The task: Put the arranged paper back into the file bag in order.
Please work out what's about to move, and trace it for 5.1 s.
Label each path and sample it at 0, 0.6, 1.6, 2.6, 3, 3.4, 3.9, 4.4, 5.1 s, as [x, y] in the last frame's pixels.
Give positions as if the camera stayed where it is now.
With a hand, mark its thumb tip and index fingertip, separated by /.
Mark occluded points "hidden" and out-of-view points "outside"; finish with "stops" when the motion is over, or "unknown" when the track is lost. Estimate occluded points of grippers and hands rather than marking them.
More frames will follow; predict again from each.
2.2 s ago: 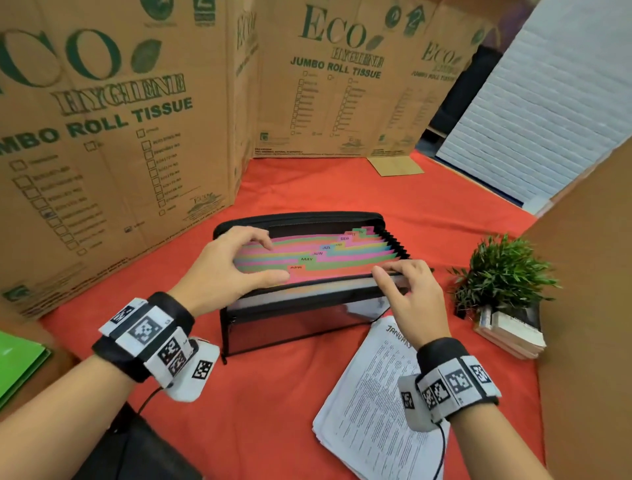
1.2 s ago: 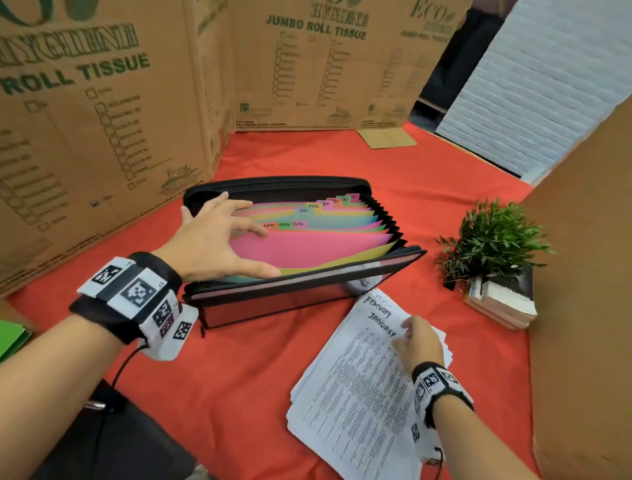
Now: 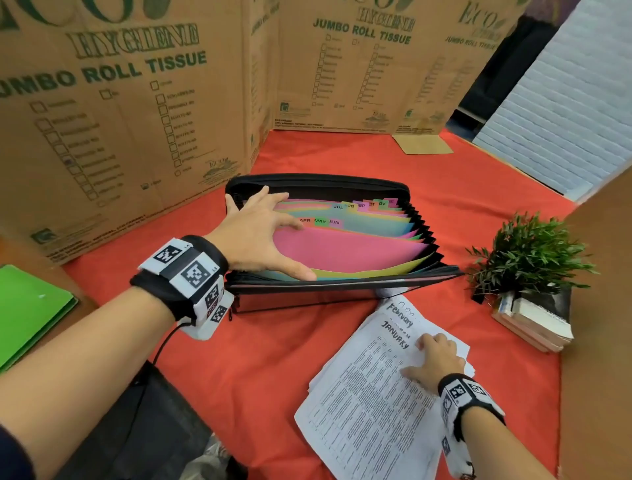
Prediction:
black accordion file bag: [334, 243] [330, 238] [307, 216] [311, 232] [294, 234] [295, 234] [296, 234] [305, 239] [297, 238]
printed sheets marked January: [373, 406] [435, 357] [381, 283] [469, 117] [424, 176] [423, 124] [401, 105] [356, 97] [304, 81]
left hand: [312, 281]/[309, 232] [343, 307]/[351, 265] [335, 262]/[333, 238] [299, 248]/[250, 257] [267, 252]/[244, 265] [257, 269]/[250, 268] [256, 271]/[245, 269] [254, 285]/[263, 271] [254, 266]/[257, 259]
right hand: [402, 369]/[417, 348] [480, 313]/[481, 316] [424, 293]/[419, 287] [528, 174]/[546, 161] [478, 192]/[480, 184] [498, 167]/[486, 173] [467, 134]/[462, 137] [428, 156]/[425, 139] [418, 141]/[406, 133]

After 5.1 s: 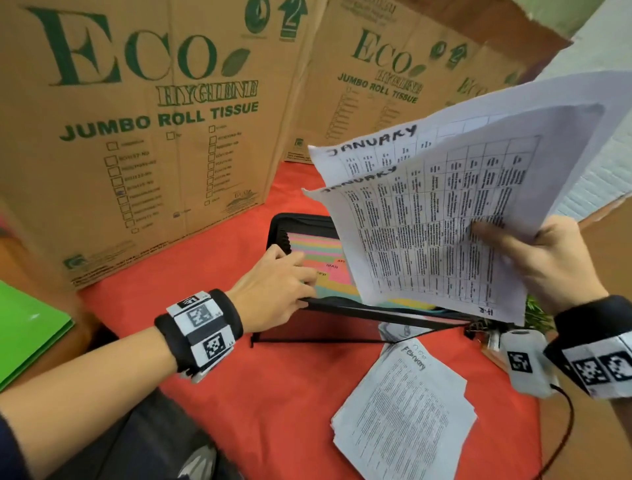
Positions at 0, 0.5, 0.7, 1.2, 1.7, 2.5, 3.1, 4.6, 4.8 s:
black accordion file bag: [346, 285] [346, 299] [348, 296] [345, 278] [350, 282] [368, 283] [371, 286] [370, 292] [369, 292]
printed sheets marked January: [449, 208] [418, 218] [389, 250] hidden hidden hidden hidden hidden hidden
printed sheets marked February: [403, 416] [403, 416] [403, 416] [403, 416] [403, 416] [389, 426] [380, 431] [375, 454] [365, 464]
left hand: [305, 309]/[307, 302] [308, 302]/[310, 294] [308, 302]/[309, 293] [307, 301]/[307, 296] [312, 301]/[322, 276] [311, 307]/[320, 288] [314, 307]/[323, 288] [317, 311]/[327, 295] [317, 311]/[327, 296]
right hand: [479, 227]/[471, 221] [450, 239]/[442, 235] [429, 252]/[435, 260] [385, 296]/[382, 286] [392, 287]/[388, 287] [421, 407]/[444, 372] [452, 410]/[436, 389] [410, 377]/[414, 380] [392, 419]/[399, 389]

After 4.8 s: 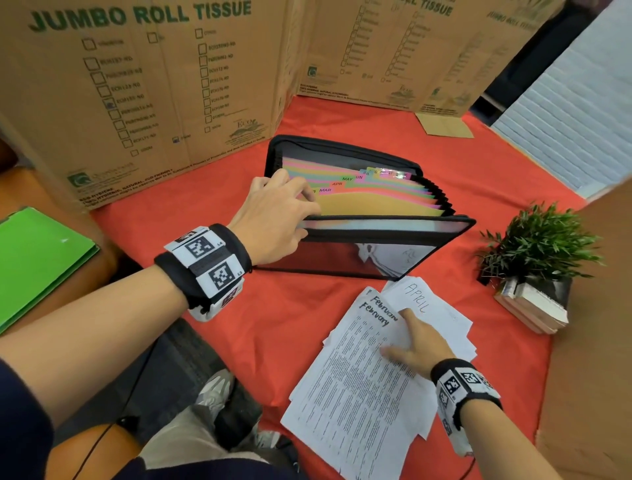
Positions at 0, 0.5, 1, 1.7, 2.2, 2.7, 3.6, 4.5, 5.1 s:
black accordion file bag: [360, 210] [360, 209] [358, 208] [341, 208] [350, 208] [350, 217] [352, 210] [349, 204] [347, 198]
printed sheets marked February: [357, 386] [373, 378] [375, 369] [507, 63] [437, 67] [425, 70] [369, 166] [367, 187] [330, 211]
left hand: [304, 228]/[315, 213] [304, 223]/[318, 208] [303, 224]/[317, 212] [297, 238]/[309, 225] [297, 242]/[307, 230] [299, 234]/[309, 222] [274, 223]/[301, 201] [274, 228]/[300, 216] [277, 227]/[321, 179]
right hand: [384, 346]/[395, 320] [423, 373]/[439, 359] [408, 371]/[411, 360] [600, 78]/[595, 76] [502, 86]/[504, 73] [481, 94]/[483, 75] [441, 170]/[413, 167] [438, 184]/[422, 189] [351, 221]/[356, 211]

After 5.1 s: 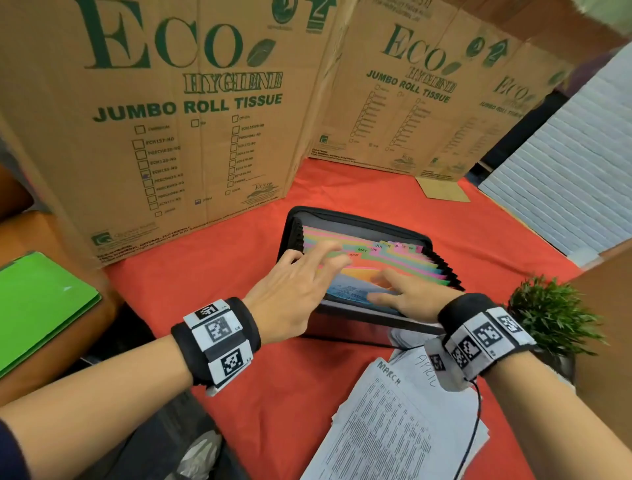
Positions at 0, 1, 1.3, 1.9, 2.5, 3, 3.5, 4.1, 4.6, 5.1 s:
black accordion file bag: [365, 277] [369, 280] [372, 283] [378, 283] [383, 292] [393, 300] [393, 301] [397, 300] [395, 297] [396, 292]
printed sheets marked March: [385, 429] [385, 429] [385, 429] [374, 447] [384, 458] [395, 463] [379, 445] [379, 460] [435, 441] [587, 312]
left hand: [298, 304]/[344, 262] [313, 304]/[329, 290] [327, 294]/[339, 285] [325, 285]/[342, 276] [330, 294]/[343, 285] [343, 296]/[356, 283] [343, 301]/[355, 293] [343, 303]/[359, 293] [344, 307]/[361, 297] [328, 311]/[343, 310]
right hand: [368, 298]/[371, 286] [394, 288]/[397, 317] [409, 287]/[399, 282] [393, 431]/[430, 470] [430, 463]/outside outside/[460, 463] [432, 461]/[470, 443] [441, 449]/[456, 447] [475, 433]/[472, 422] outside/[622, 237]

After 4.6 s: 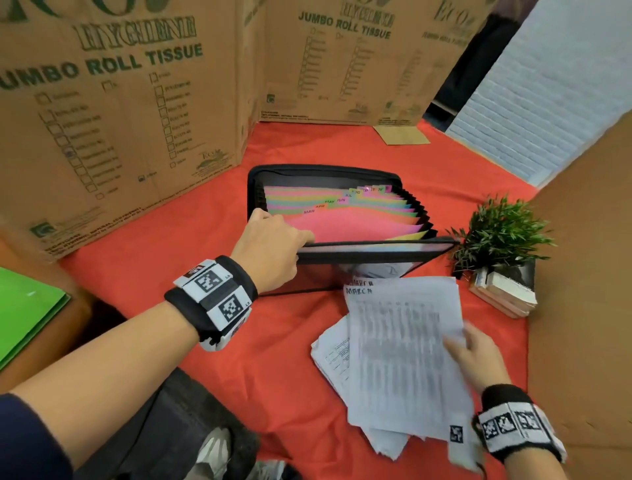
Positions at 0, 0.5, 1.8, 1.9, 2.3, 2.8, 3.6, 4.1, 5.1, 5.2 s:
black accordion file bag: [344, 230] [343, 223] [328, 236] [327, 225] [334, 224] [340, 224] stops
printed sheets marked March: [405, 356] [487, 187] [319, 218] [324, 226] hidden hidden hidden hidden hidden hidden
printed sheet marked April: [334, 356] [334, 356] [334, 356] [334, 356] [334, 356] [334, 356] [386, 361] [396, 365] [469, 303] [509, 260]
left hand: [296, 247]/[312, 236] [282, 254]/[294, 249] [271, 255]/[294, 245] [272, 261]/[296, 245] [300, 259]/[306, 226] [298, 254]/[306, 230] [297, 236]/[308, 221] [299, 238]/[309, 226] [301, 252]/[315, 239] [300, 253]/[314, 239]
right hand: [439, 341]/[436, 332] [551, 131]/[523, 116] [354, 213]/[341, 215] [354, 225]/[346, 230] [345, 232]/[342, 236] [357, 229]/[369, 246] [394, 347]/[420, 375] [444, 382]/[449, 392] [527, 284]/[521, 269] [571, 223]/[563, 210]

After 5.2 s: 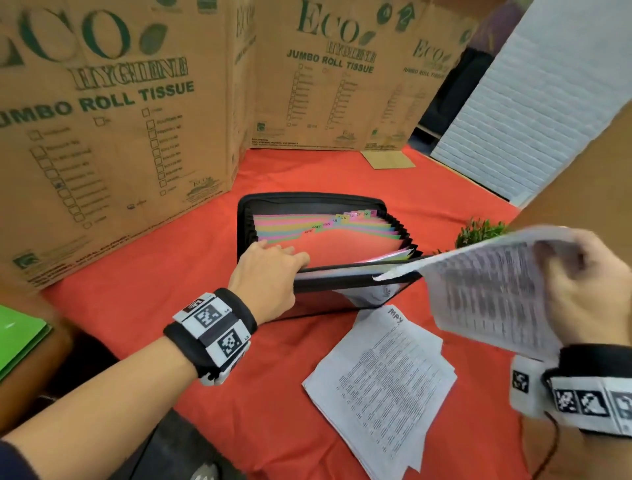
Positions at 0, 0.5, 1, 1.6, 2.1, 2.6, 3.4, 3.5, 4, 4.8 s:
black accordion file bag: [329, 255] [323, 260] [314, 260] [307, 253] [322, 251] [328, 252] [332, 255] [331, 255] [334, 256] [337, 253]
printed sheet marked April: [489, 287] [358, 210] [307, 201] [297, 224] hidden hidden hidden hidden hidden hidden
printed sheets marked May: [380, 388] [380, 388] [380, 388] [380, 388] [380, 388] [380, 388] [399, 391] [410, 393] [380, 414] [367, 403]
left hand: [288, 281]/[302, 266] [289, 281]/[306, 262] [275, 283]/[286, 263] [269, 281]/[285, 271] [285, 290]/[294, 276] [294, 278]/[298, 267] [295, 273]/[305, 267] stops
right hand: [544, 250]/[537, 238] [387, 165]/[378, 165] [338, 167]/[342, 170] [334, 221]/[325, 226] [355, 252]/[345, 254] [424, 247]/[419, 238] [408, 416]/[425, 431] [422, 415]/[429, 424] [408, 422]/[422, 413] [420, 378]/[446, 370]

